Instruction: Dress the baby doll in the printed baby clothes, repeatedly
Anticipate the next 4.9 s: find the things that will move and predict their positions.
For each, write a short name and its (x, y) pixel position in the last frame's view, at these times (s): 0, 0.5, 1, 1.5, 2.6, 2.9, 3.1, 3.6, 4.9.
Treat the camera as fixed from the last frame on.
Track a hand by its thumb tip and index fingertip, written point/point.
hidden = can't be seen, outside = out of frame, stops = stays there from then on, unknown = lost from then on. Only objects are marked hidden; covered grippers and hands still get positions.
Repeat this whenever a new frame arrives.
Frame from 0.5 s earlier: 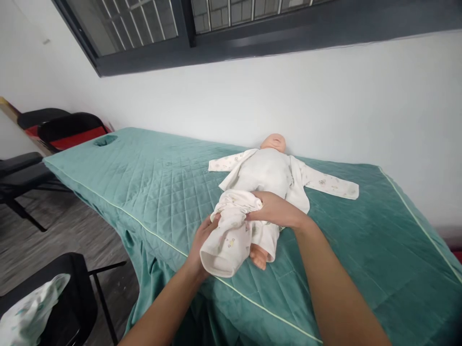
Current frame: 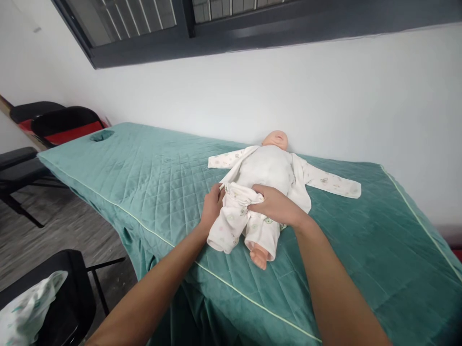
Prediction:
baby doll: (265, 175) (266, 175) (267, 176) (268, 175) (260, 165) stops
white long-sleeved baby shirt: (302, 178) (302, 178) (302, 178) (302, 178) (303, 174) (297, 165) (300, 175) (300, 173) (295, 169)
left hand: (227, 188)/(229, 191) (222, 224)/(225, 228) (225, 202)/(222, 212) (223, 203)/(219, 211) (245, 158)/(243, 165) (237, 153)/(235, 160) (231, 157)/(229, 163) (229, 160)/(228, 161) (248, 188)/(247, 190)
right hand: (250, 206)/(249, 202) (250, 201)/(250, 198) (245, 214)/(240, 207) (251, 198)/(248, 198) (253, 183)/(252, 193) (295, 167)/(294, 172) (304, 175)/(307, 180) (300, 179)/(304, 187) (267, 183)/(272, 195)

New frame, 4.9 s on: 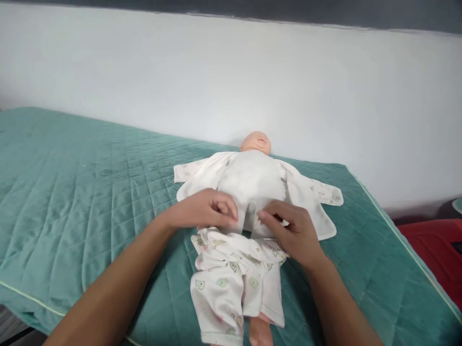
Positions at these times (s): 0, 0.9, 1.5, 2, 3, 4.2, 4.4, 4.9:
white printed baby pants: (235, 276) (234, 277) (236, 270) (238, 251) (239, 248) (240, 242) (246, 242) (247, 244)
baby doll: (251, 188) (251, 188) (251, 188) (251, 188) (251, 188) (253, 178) stops
left hand: (235, 219)/(233, 220) (231, 242)/(227, 239) (223, 218)/(215, 220) (218, 205)/(209, 202) (218, 203)/(218, 200) (223, 198)/(229, 194) (226, 197)/(234, 187) (231, 193)/(232, 191)
right hand: (260, 211)/(266, 225) (249, 252)/(253, 246) (262, 227)/(255, 222) (283, 201)/(285, 195) (277, 207)/(277, 198) (273, 207)/(279, 200) (276, 204)/(281, 198) (275, 205)/(275, 197)

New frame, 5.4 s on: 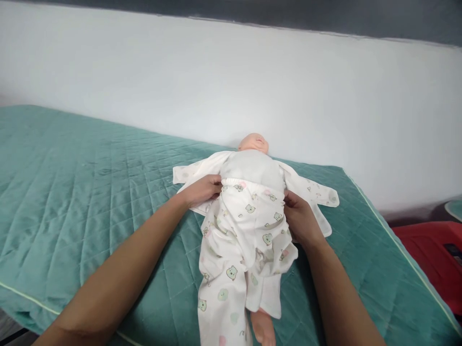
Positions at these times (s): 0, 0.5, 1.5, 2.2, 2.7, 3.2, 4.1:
white printed baby pants: (244, 245) (244, 247) (241, 248) (241, 231) (243, 238) (242, 238) (241, 232)
baby doll: (251, 177) (245, 171) (245, 171) (245, 171) (245, 171) (245, 171) (257, 153)
left hand: (229, 192)/(227, 193) (221, 178)/(219, 176) (239, 185)/(226, 187) (229, 166)/(223, 172) (222, 182)/(219, 183) (221, 173)/(219, 176) (219, 187)/(225, 187)
right hand: (273, 202)/(273, 197) (283, 194)/(286, 192) (267, 197)/(271, 202) (275, 174)/(281, 181) (282, 181)/(284, 183) (281, 190)/(280, 186) (276, 192)/(283, 193)

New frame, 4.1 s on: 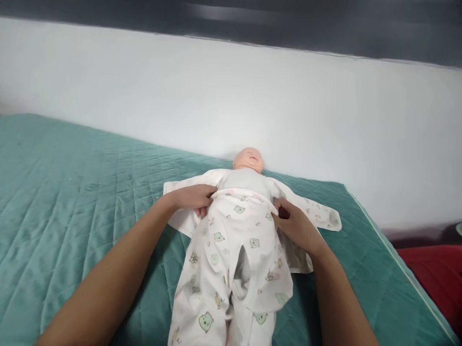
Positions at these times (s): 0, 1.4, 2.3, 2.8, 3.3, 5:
left hand: (210, 208)/(218, 206) (217, 205)/(219, 208) (210, 208)/(216, 208) (210, 208)/(217, 208) (211, 207)/(219, 208) (221, 209)/(231, 207)
right hand: (273, 214)/(279, 216) (268, 214)/(261, 204) (268, 216)/(263, 212) (268, 215)/(259, 210) (270, 215)/(261, 211) (264, 216)/(258, 206)

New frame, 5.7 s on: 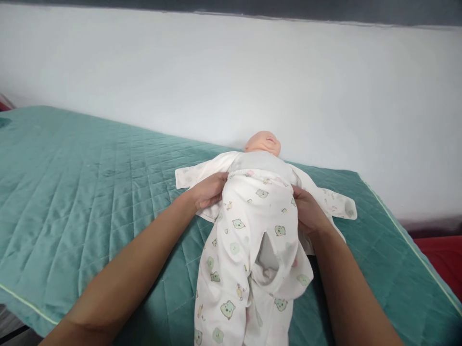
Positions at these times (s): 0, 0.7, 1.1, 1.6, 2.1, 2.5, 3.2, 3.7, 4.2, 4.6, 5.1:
white printed baby pants: (249, 248) (250, 248) (250, 248) (250, 246) (250, 246) (251, 245) (248, 251) (249, 230) stops
baby doll: (261, 169) (261, 169) (261, 168) (260, 168) (259, 169) (258, 156) stops
left hand: (239, 189)/(246, 185) (244, 187)/(252, 179) (244, 184)/(251, 180) (245, 186)/(249, 183) (236, 188)/(243, 186) (230, 173)/(233, 178) (249, 180)/(241, 181) (246, 155)/(241, 157) (246, 163)/(242, 165) (241, 160)/(238, 165) (239, 159)/(235, 164)

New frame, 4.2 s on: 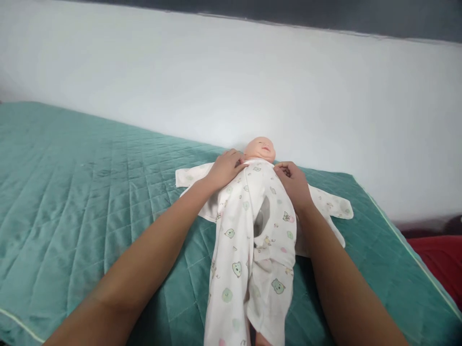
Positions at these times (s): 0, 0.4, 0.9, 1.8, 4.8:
left hand: (248, 164)/(243, 166) (242, 161)/(239, 166) (240, 160)/(236, 165) (234, 175)/(243, 163) outside/(226, 342)
right hand: (275, 169)/(275, 170) (277, 174)/(276, 179) (278, 169)/(279, 175) (282, 180)/(274, 169) unknown

